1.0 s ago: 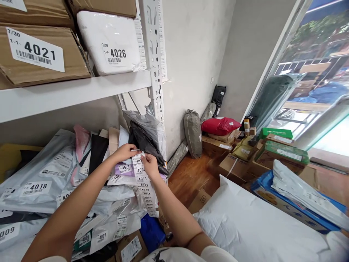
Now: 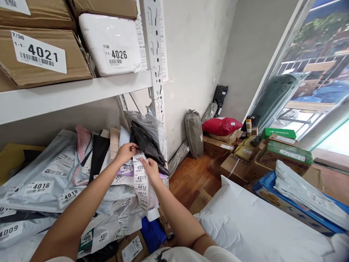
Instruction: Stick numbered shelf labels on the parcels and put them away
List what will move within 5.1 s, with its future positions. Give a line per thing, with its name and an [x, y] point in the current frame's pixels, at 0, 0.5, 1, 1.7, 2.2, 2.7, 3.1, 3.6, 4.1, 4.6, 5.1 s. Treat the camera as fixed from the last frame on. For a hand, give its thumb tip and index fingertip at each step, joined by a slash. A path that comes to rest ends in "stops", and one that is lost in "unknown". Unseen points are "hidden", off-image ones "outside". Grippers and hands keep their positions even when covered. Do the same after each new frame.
strip of numbered labels: [142, 183] [147, 204] [145, 189] [144, 176] [149, 177] [151, 174] [153, 172] [153, 173] [155, 175] [156, 173] [160, 195]
label 4031: [138, 157] hidden hidden hidden hidden [147, 148] [142, 155] stops
label 4009: [140, 167] [140, 192] [143, 161] [142, 159] [144, 168] hidden hidden hidden hidden hidden [158, 190]
label 4011: [141, 178] [144, 201] [144, 172] [143, 169] [147, 178] [149, 174] [151, 170] [152, 172] [152, 172] [153, 169] [162, 199]
label 4012: [142, 187] hidden hidden [145, 177] [152, 188] [154, 180] [155, 174] [154, 175] [154, 175] [155, 173] hidden
label 4013: hidden hidden hidden [146, 184] hidden hidden hidden hidden hidden [158, 177] hidden
left hand: [137, 151]/[139, 148] [138, 151]/[142, 142] [144, 151]/[141, 153] [141, 149]/[139, 153] [141, 154]/[139, 157] [147, 148]/[146, 138] [145, 154]/[142, 146] [144, 155]/[142, 145] [138, 151]/[142, 146] [139, 149]/[142, 146] [158, 193]/[156, 195]
right hand: [141, 158]/[143, 164] [144, 184]/[146, 188] [146, 153]/[146, 161] [146, 159]/[148, 166] [152, 174]/[152, 182] unknown

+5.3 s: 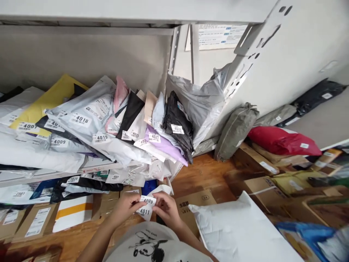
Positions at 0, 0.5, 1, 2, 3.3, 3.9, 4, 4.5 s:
strip of numbered labels: [146, 209] outside outside [136, 222] [149, 212] [143, 257] outside outside
label 4009: [148, 201] [79, 260] outside [156, 168] stops
label 4011: [144, 212] outside outside [140, 215] [153, 207] [148, 248] outside outside
label 4012: hidden hidden hidden [135, 224] [147, 214] [140, 261] outside hidden
left hand: [146, 201]/[135, 207] [76, 257]/[78, 261] outside [143, 212]/[136, 215] [152, 202]/[147, 206] [145, 250]/[141, 254] [146, 254]/[143, 257] [153, 167]/[152, 168]
right hand: [152, 207]/[152, 199] outside/[83, 261] outside [158, 168]/[157, 168] [154, 204]/[150, 208] [150, 253]/[150, 251] outside outside

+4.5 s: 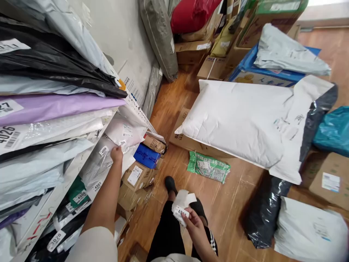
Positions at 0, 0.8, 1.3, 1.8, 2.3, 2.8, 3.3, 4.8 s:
strip of numbered labels: [181, 209] [170, 222] outside hidden hidden hidden hidden hidden
label 4011: [181, 213] [177, 226] outside outside hidden hidden hidden hidden
left hand: [121, 145]/[121, 147] [152, 191]/[149, 183] outside unknown
right hand: [182, 213]/[184, 212] [178, 229]/[180, 222] outside outside unknown

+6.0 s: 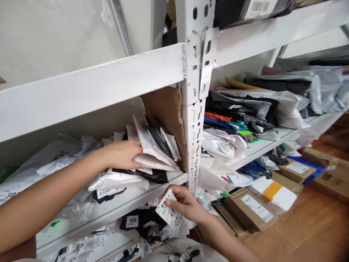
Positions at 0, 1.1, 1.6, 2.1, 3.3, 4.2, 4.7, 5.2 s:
strip of numbered labels: [169, 211] [154, 202] [144, 183] [145, 186] [154, 202] [165, 209] [156, 210] [152, 198]
label 4011: [165, 204] [145, 190] [135, 159] [139, 159] hidden hidden hidden hidden
label 4012: hidden [154, 202] [140, 173] [142, 171] [141, 176] [156, 206] [144, 202] [142, 165]
label 4013: hidden [162, 211] [145, 184] [145, 184] [149, 191] [172, 211] [156, 211] [148, 178]
label 4014: hidden hidden [149, 195] [146, 197] [154, 202] hidden hidden [151, 189]
flat dark grey mailer: [156, 138] [156, 138] [156, 138] [156, 138] [156, 138] [153, 148] [154, 143] [154, 143]
small white plastic mailer: [148, 144] [155, 138] [155, 134] [156, 135] [138, 145] [138, 145] [147, 161] [135, 155]
left hand: [143, 164]/[144, 159] [144, 159]/[163, 153] [140, 156]/[151, 136] [142, 158]/[151, 139] [133, 162]/[140, 164] [150, 131]/[158, 129] [142, 153]/[154, 149] [144, 156]/[150, 157]
right hand: [166, 202]/[164, 203] [149, 186]/[144, 190] [138, 156]/[134, 165] [140, 156]/[141, 166] [147, 172]/[144, 172] [158, 199]/[153, 198] [146, 194]/[145, 194] [146, 160]/[145, 162]

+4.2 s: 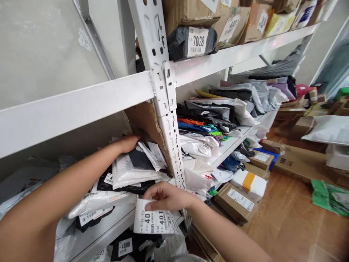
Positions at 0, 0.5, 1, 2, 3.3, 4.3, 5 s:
strip of numbered labels: [155, 218] [146, 222] [141, 210] [136, 217] [144, 221] [150, 215] [150, 208]
label 4012: [146, 218] [133, 216] [128, 177] [124, 178] [128, 176] hidden [127, 176]
label 4013: [162, 219] [146, 223] [135, 190] [131, 188] [134, 190] [146, 187] [139, 170]
label 4014: hidden hidden [140, 201] [134, 202] hidden [149, 202] [144, 183]
flat dark grey mailer: [140, 159] [140, 153] stops
small white plastic mailer: [134, 172] [134, 173] [120, 168] [118, 168] [128, 173] [125, 173] [125, 173]
left hand: [135, 142]/[143, 140] [128, 166]/[140, 160] [130, 168]/[137, 168] [130, 171]/[136, 165] [134, 183]/[136, 172] [137, 167]/[149, 165] [142, 164]/[140, 166]
right hand: [147, 210]/[143, 211] [135, 207]/[134, 208] [132, 172]/[132, 174] [128, 170]/[133, 179] [139, 189]/[147, 201] [149, 190]/[148, 191] [143, 167]/[146, 177]

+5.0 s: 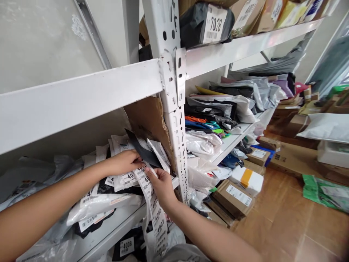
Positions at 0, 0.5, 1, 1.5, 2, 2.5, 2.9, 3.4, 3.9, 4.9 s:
strip of numbered labels: [155, 211] [156, 210] [163, 206] [182, 221] [183, 226] [171, 201] [155, 206] [150, 216] [152, 216] [174, 211]
label 4014: [147, 184] [147, 178] [149, 178] [165, 214] [162, 214] [154, 165] [148, 159] [142, 167] [141, 164] hidden
flat dark grey mailer: [143, 151] [144, 151] [145, 152] [145, 154] [150, 159] [143, 152] [141, 148] stops
left hand: [145, 164]/[142, 166] [147, 165]/[148, 164] [147, 165]/[146, 165] [137, 155]/[136, 141] [150, 147]/[149, 152] [138, 139]/[147, 136] [142, 157]/[143, 164] [148, 166]/[140, 165] [148, 164]/[142, 164] [149, 165]/[159, 171]
right hand: [147, 168]/[149, 178] [150, 176]/[151, 182] [153, 186]/[153, 191] [183, 218]/[176, 216] [183, 225]/[169, 214] [161, 170]/[155, 170] [151, 163]/[147, 170] [145, 170]/[144, 177] [147, 168]/[152, 180] [169, 189]/[165, 187]

